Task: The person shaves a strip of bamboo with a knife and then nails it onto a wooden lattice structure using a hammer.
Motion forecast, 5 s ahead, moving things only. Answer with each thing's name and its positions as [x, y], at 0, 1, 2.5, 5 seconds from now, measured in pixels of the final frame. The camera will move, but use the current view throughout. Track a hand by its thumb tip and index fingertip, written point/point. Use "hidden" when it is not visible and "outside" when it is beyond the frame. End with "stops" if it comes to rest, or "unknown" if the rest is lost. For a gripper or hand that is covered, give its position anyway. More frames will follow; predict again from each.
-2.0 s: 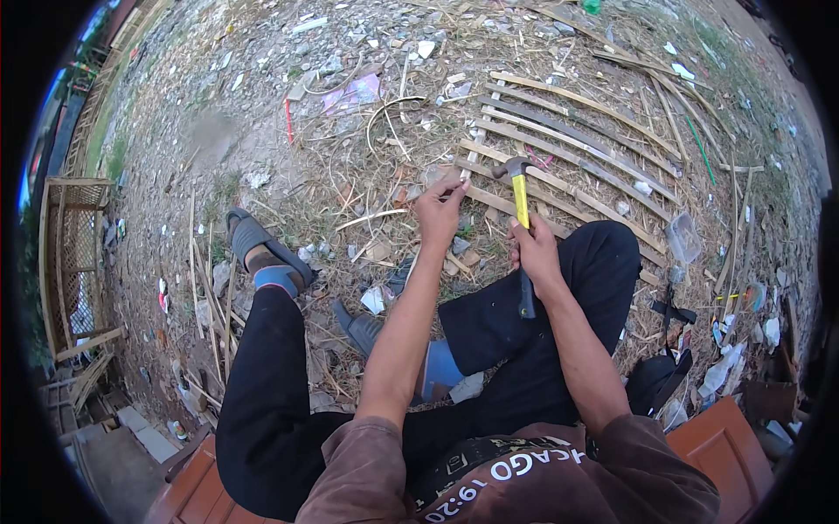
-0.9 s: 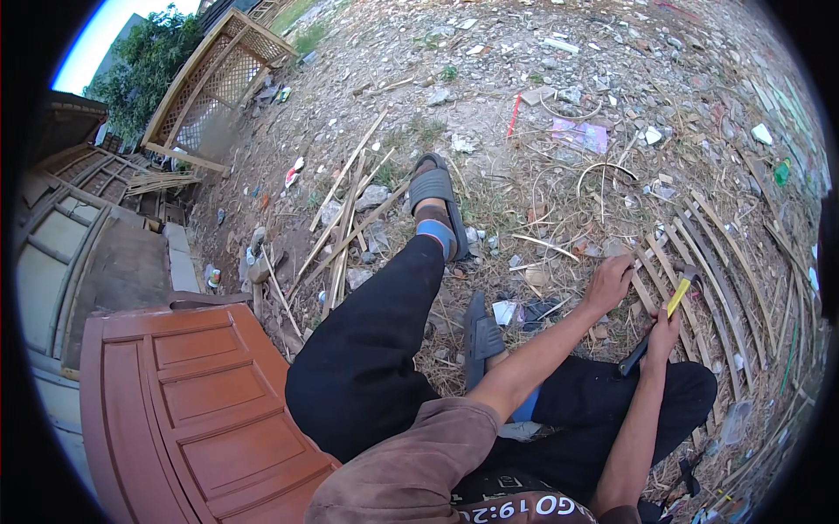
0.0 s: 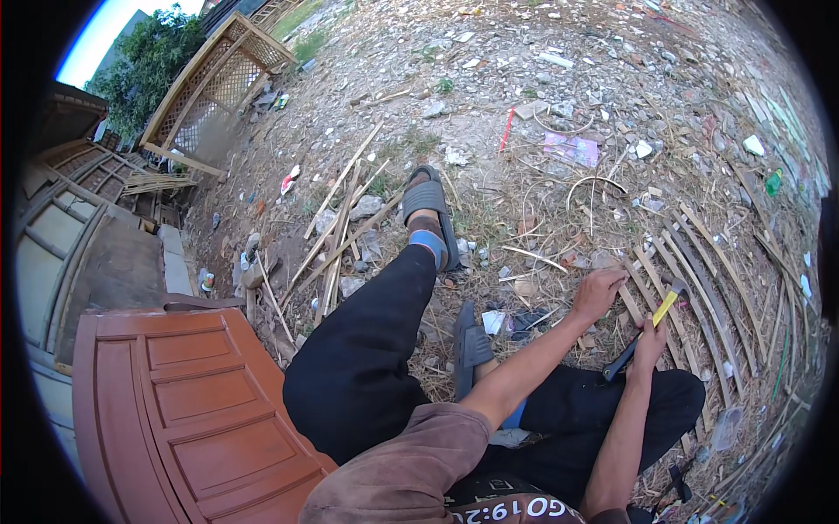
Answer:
claw hammer with yellow and black handle: [654, 322] [654, 328] [629, 328] [649, 324]
right hand: [649, 315]/[645, 317] [650, 320]/[644, 320] [625, 338]/[635, 322] unknown

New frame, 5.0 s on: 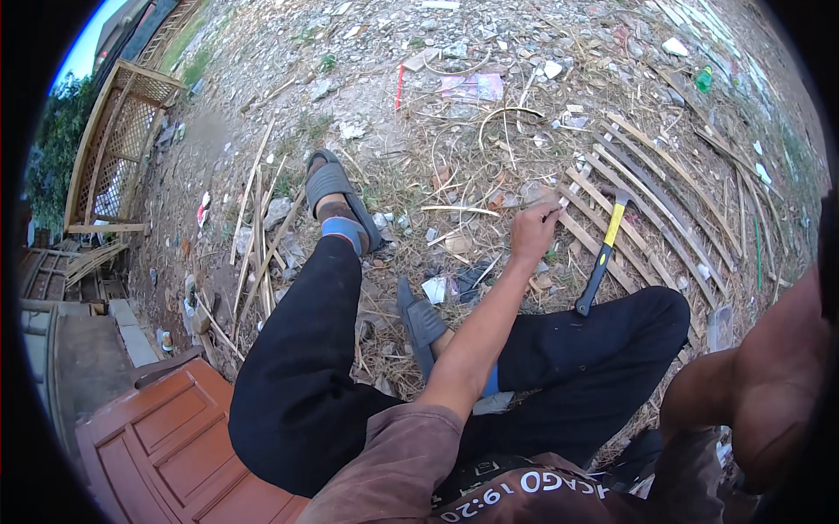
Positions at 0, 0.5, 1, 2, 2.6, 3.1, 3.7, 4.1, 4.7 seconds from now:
claw hammer with yellow and black handle: [607, 246] [607, 246] [607, 246] [608, 239] [589, 252] [592, 247] [592, 233] [591, 234] [580, 245]
left hand: [558, 209]/[555, 205] [555, 210]/[552, 205] [557, 211]/[552, 204] [548, 210]/[545, 202] [547, 209]/[543, 202] stops

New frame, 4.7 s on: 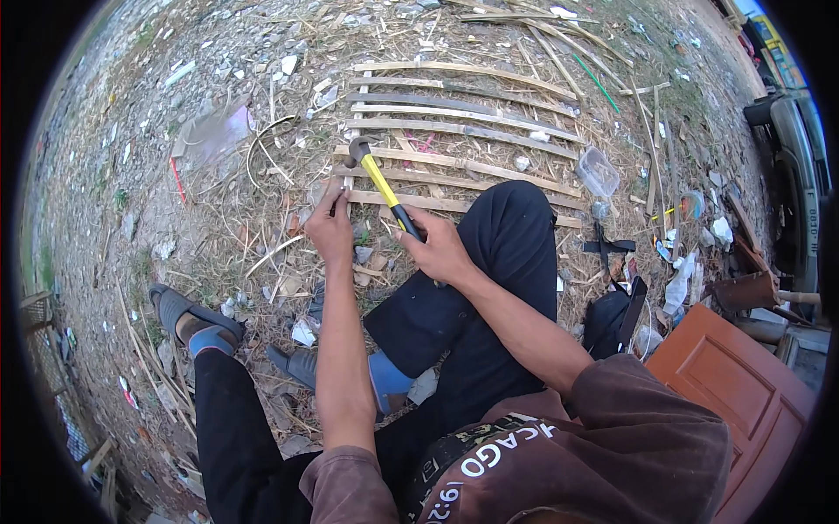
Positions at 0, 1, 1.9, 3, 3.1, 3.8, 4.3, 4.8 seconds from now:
claw hammer with yellow and black handle: [395, 206] [401, 224] [403, 224] [407, 222] [404, 224] [407, 222] [403, 221] [400, 223]
right hand: [400, 234]/[400, 210] [419, 254]/[417, 223] [424, 253]/[419, 220] [419, 258]/[416, 224] [419, 257]/[417, 224] [421, 256]/[420, 226] [416, 254]/[413, 221] [416, 256]/[412, 222]

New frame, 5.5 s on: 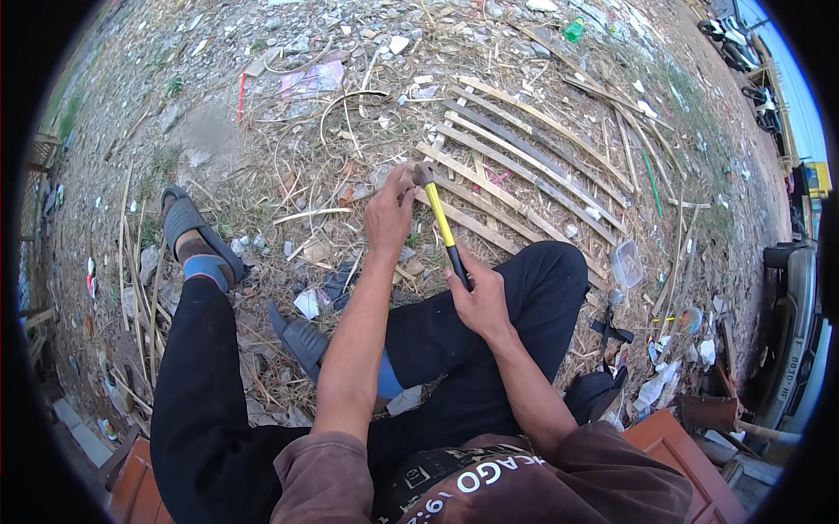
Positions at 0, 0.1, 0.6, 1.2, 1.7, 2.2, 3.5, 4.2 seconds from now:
claw hammer with yellow and black handle: [447, 240] [453, 238] [453, 236] [460, 226] [456, 224] [449, 230] [455, 227] [457, 233]
right hand: [452, 273]/[461, 239] [453, 274]/[461, 241] [454, 270]/[460, 242] [450, 252]/[454, 239] [448, 250]/[453, 231] [446, 259]/[452, 236] [459, 263]/[468, 229] [459, 266]/[469, 227]

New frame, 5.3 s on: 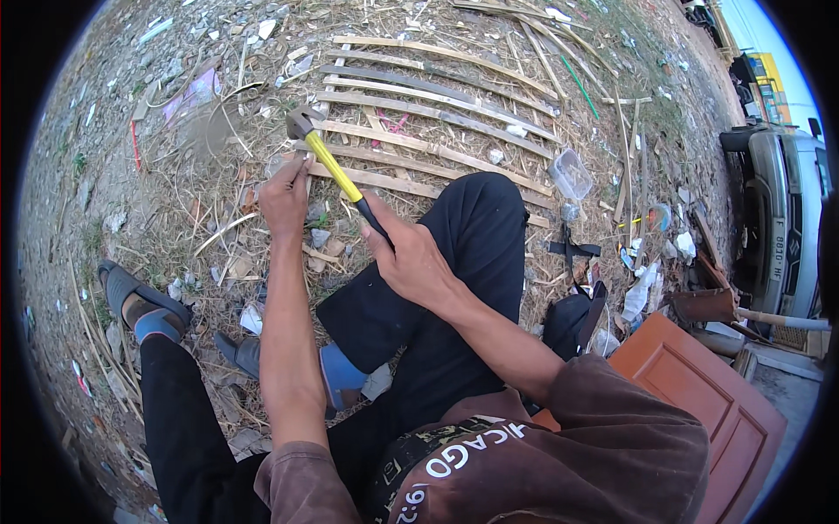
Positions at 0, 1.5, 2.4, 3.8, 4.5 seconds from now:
claw hammer with yellow and black handle: [354, 195] [357, 192] [362, 194] stops

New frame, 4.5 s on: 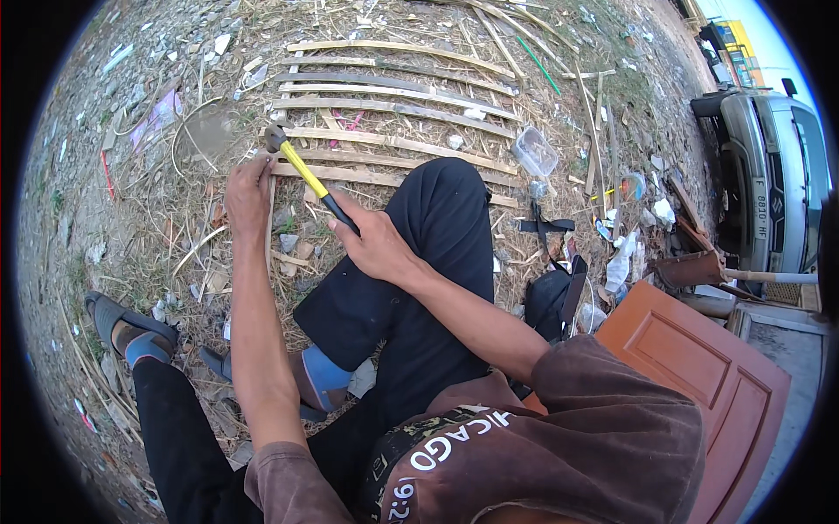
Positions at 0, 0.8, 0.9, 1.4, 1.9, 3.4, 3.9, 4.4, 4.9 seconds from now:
claw hammer with yellow and black handle: [321, 193] [325, 193] [323, 194] [319, 194] [315, 195] [302, 189] [343, 174] [333, 174] [327, 156]
right hand: [335, 223]/[333, 189] [335, 224]/[333, 189] [335, 225]/[333, 190] [333, 225]/[332, 190] [328, 223]/[324, 191] [327, 221]/[319, 181] [344, 208]/[345, 176] [340, 207]/[336, 182] [367, 158]/[368, 156]

